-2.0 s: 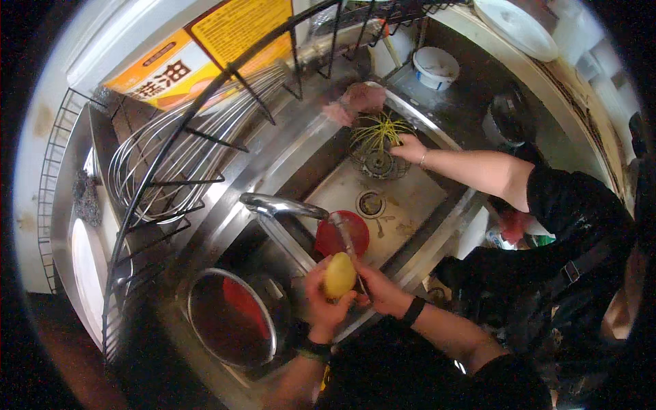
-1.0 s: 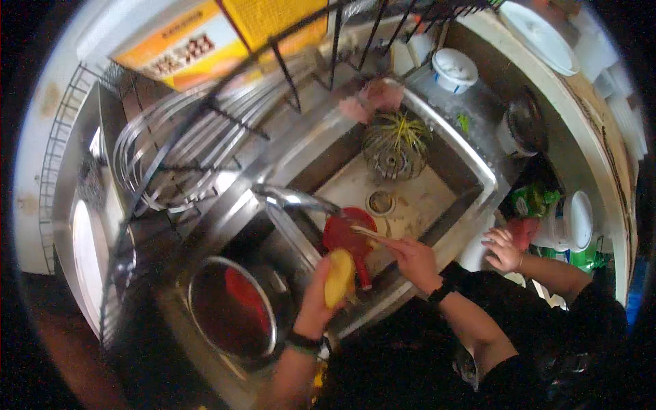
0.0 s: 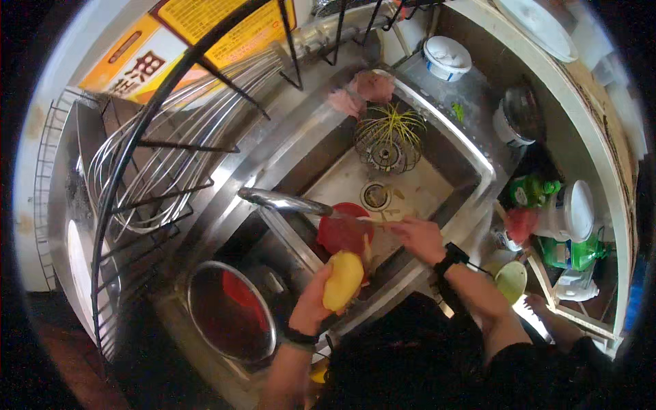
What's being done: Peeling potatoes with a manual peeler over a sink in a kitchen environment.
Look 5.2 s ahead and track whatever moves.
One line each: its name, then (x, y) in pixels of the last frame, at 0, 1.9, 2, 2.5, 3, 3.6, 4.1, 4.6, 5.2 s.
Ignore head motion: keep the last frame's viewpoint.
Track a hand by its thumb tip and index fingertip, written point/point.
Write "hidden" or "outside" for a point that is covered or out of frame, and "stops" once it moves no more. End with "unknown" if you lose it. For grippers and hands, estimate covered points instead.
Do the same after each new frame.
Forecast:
yellow potato: (343, 281) (348, 276) (340, 268) (338, 271) (337, 268) (336, 264) (331, 273) (334, 273) (339, 267)
metal peeler: (377, 222) (380, 220) (354, 235) (356, 255) (341, 270) (352, 258) (343, 251) (366, 232) (371, 229)
left hand: (328, 264)/(348, 258) (331, 256)/(353, 251) (325, 248)/(346, 244) (325, 254)/(342, 251) (319, 256)/(338, 253) (322, 248)/(338, 248) (316, 254)/(338, 255) (318, 258)/(340, 255) (341, 271)/(330, 245)
right hand: (400, 240)/(382, 228) (396, 245)/(380, 233) (389, 244)/(371, 232) (385, 258)/(364, 250) (376, 277)/(354, 270) (384, 268)/(362, 258) (382, 264)/(366, 252) (386, 253)/(375, 238) (400, 244)/(384, 230)

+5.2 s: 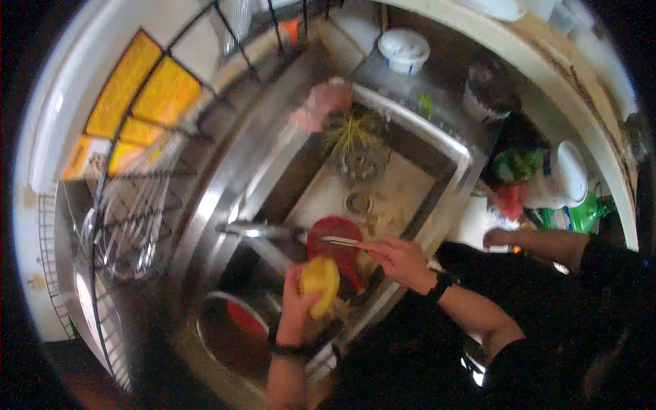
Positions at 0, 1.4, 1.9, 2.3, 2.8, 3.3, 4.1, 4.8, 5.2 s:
yellow potato: (320, 284) (324, 277) (318, 295) (320, 306) (312, 288) (317, 274) (314, 276) (320, 280) (320, 290)
metal peeler: (346, 242) (331, 246) (342, 242) (344, 249) (339, 233) (313, 242) (323, 253) (324, 260) (360, 237)
left hand: (321, 288)/(309, 264) (333, 286)/(307, 266) (318, 314)/(302, 280) (316, 316)/(302, 276) (295, 300)/(304, 264) (336, 278)/(316, 258) (305, 273)/(310, 257) (294, 264)/(324, 258) (326, 293)/(320, 261)
right hand: (379, 251)/(359, 241) (362, 261)/(351, 251) (367, 248)/(355, 240) (370, 254)/(353, 250) (356, 258)/(350, 237) (333, 269)/(327, 241) (361, 268)/(346, 255) (354, 272)/(339, 259) (377, 253)/(363, 242)

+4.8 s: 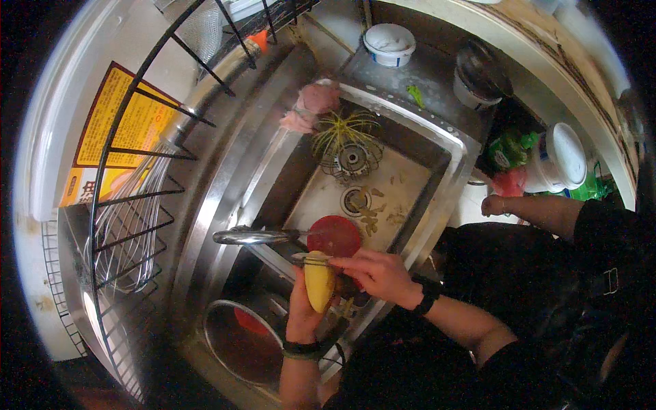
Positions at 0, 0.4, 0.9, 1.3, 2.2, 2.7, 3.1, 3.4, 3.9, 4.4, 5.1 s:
yellow potato: (319, 281) (319, 291) (316, 276) (321, 282) (331, 298) (322, 286) (323, 281) (321, 262) (303, 234) (306, 219) (315, 246)
metal peeler: (320, 261) (356, 236) (319, 277) (324, 275) (355, 227) (355, 231) (356, 233) (347, 228) (309, 214) (316, 202) (328, 274)
left hand: (292, 268)/(322, 259) (325, 294)/(317, 263) (294, 261)/(316, 254) (302, 265)/(323, 260) (309, 276)/(333, 268) (302, 269)/(326, 257) (304, 273)/(324, 257) (301, 249)/(321, 240) (289, 231)/(300, 221) (300, 214)/(296, 208) (305, 235)/(311, 233)
right hand: (352, 271)/(335, 260) (374, 250)/(360, 240) (357, 281)/(331, 277) (363, 272)/(338, 268) (375, 247)/(358, 238) (376, 242)/(364, 233) (368, 247)/(360, 237) (358, 235)/(352, 226) (307, 234)/(316, 219) (307, 218)/(324, 202) (332, 257)/(332, 244)

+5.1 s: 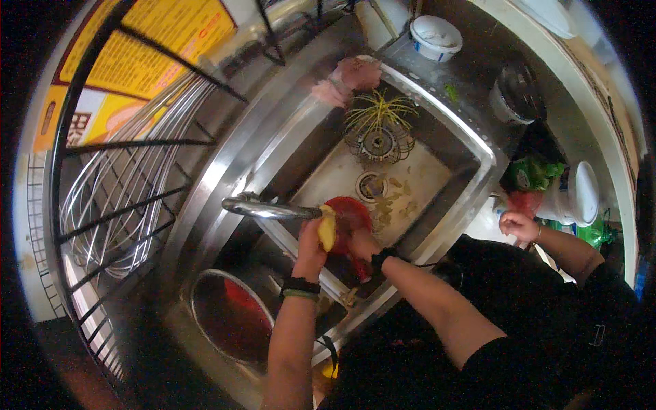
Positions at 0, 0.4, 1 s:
yellow potato: (327, 228) (316, 236) (334, 212)
metal peeler: (334, 258) (333, 290) hidden
left hand: (319, 214)/(324, 213) (304, 219)/(321, 217) (319, 208)/(318, 196)
right hand: (340, 241)/(341, 227) (346, 293)/(345, 282) (330, 199)/(332, 193)

